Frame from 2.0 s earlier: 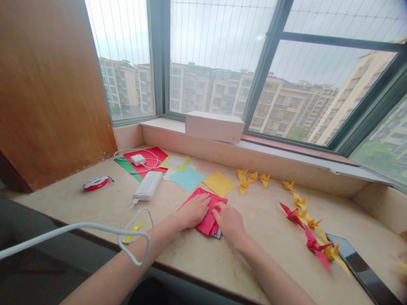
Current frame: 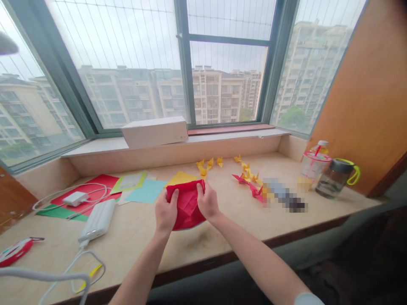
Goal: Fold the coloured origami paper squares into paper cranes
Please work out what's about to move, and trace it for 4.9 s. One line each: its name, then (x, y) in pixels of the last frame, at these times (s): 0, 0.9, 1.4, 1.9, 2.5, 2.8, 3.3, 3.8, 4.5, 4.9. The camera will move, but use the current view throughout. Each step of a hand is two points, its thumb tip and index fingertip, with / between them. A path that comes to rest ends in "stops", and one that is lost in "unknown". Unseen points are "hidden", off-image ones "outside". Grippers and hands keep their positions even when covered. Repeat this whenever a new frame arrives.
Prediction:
red paper crane: (258, 193) (258, 193) (258, 193) (215, 196) (209, 188) (214, 191) (216, 190) (213, 191) (216, 190) (212, 188)
left hand: (176, 190)/(176, 194) (194, 210)/(195, 200) unknown
right hand: (200, 184)/(196, 188) (207, 194)/(202, 188) (263, 189)/(260, 186) (218, 187)/(217, 191) (217, 188)/(217, 188) (215, 192)/(214, 186) (219, 185)/(216, 187) (218, 187)/(216, 189) (218, 189)/(220, 188) (219, 191)/(222, 190)

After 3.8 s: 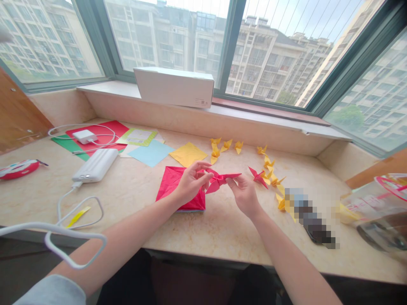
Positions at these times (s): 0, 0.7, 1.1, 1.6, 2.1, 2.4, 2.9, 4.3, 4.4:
left hand: (215, 174)/(211, 167) (222, 190)/(219, 179) (217, 183)/(216, 176) (218, 182)/(217, 180) (215, 183)/(218, 184) (216, 187)/(219, 188) (217, 185)/(221, 186) (214, 177)/(213, 177) (212, 175)/(211, 174)
right hand: (226, 179)/(223, 179) (225, 181)/(229, 180) (227, 183)/(230, 184) (225, 183)/(228, 184) (221, 188)/(219, 179) (220, 189)/(219, 186) (226, 180)/(225, 181) (227, 179)/(228, 175) (226, 181)/(224, 181)

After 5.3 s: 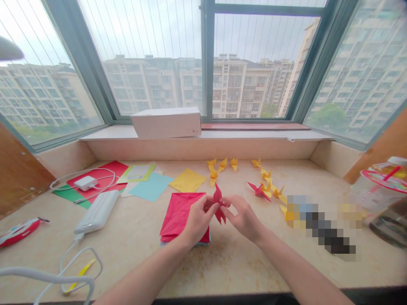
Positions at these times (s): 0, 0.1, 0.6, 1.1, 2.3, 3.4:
right hand: (223, 208)/(220, 203) (223, 209)/(220, 202) (222, 210)/(216, 199) (229, 205)/(224, 196) (226, 209)/(221, 213) (224, 205)/(222, 206)

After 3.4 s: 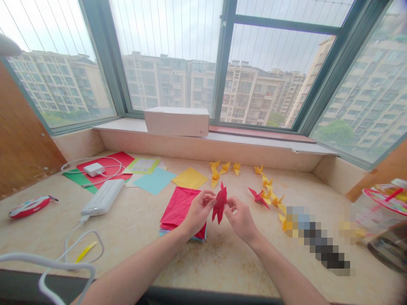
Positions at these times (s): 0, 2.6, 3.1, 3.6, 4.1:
right hand: (224, 205)/(222, 206) (221, 205)/(213, 205) (225, 200)/(220, 202) (224, 203)/(217, 204) (221, 206)/(223, 199)

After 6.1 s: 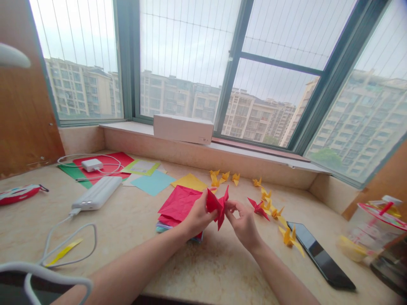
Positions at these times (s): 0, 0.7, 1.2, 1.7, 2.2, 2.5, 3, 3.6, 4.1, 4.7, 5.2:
red paper crane: (218, 206) (213, 207) (218, 200) (226, 194) (216, 196) (215, 192) (215, 191) (222, 194) (232, 196) (227, 199) (223, 199)
left hand: (223, 210)/(217, 192) (222, 205)/(216, 205) (223, 202)/(219, 201) (215, 192)/(215, 191) (223, 206)/(214, 186) (221, 203)/(208, 179) (219, 199)/(203, 177) (223, 203)/(208, 178) (223, 204)/(224, 199) (228, 212)/(230, 206) (223, 201)/(224, 203)
right hand: (225, 209)/(223, 205) (224, 211)/(225, 206) (233, 204)/(230, 202) (236, 200)/(234, 200) (224, 209)/(224, 210) (227, 207)/(224, 206) (227, 206)/(224, 202) (230, 204)/(228, 202) (233, 201)/(230, 202) (229, 204)/(230, 201) (230, 204)/(232, 199)

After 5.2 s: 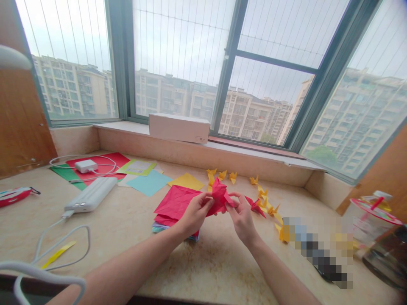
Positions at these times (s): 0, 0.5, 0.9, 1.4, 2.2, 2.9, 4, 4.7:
red paper crane: (219, 197) (213, 199) (213, 197) (214, 192) (226, 196) (228, 196) (222, 194) (221, 192)
left hand: (218, 200)/(220, 202) (220, 208)/(218, 200) (216, 201)/(213, 203) (219, 199)/(219, 201) (218, 201)/(218, 199) (222, 205)/(222, 202) (218, 197)/(215, 201) (220, 200)/(219, 201)
right hand: (225, 202)/(228, 198) (218, 210)/(219, 198) (226, 204)/(223, 195) (225, 204)/(225, 190) unknown

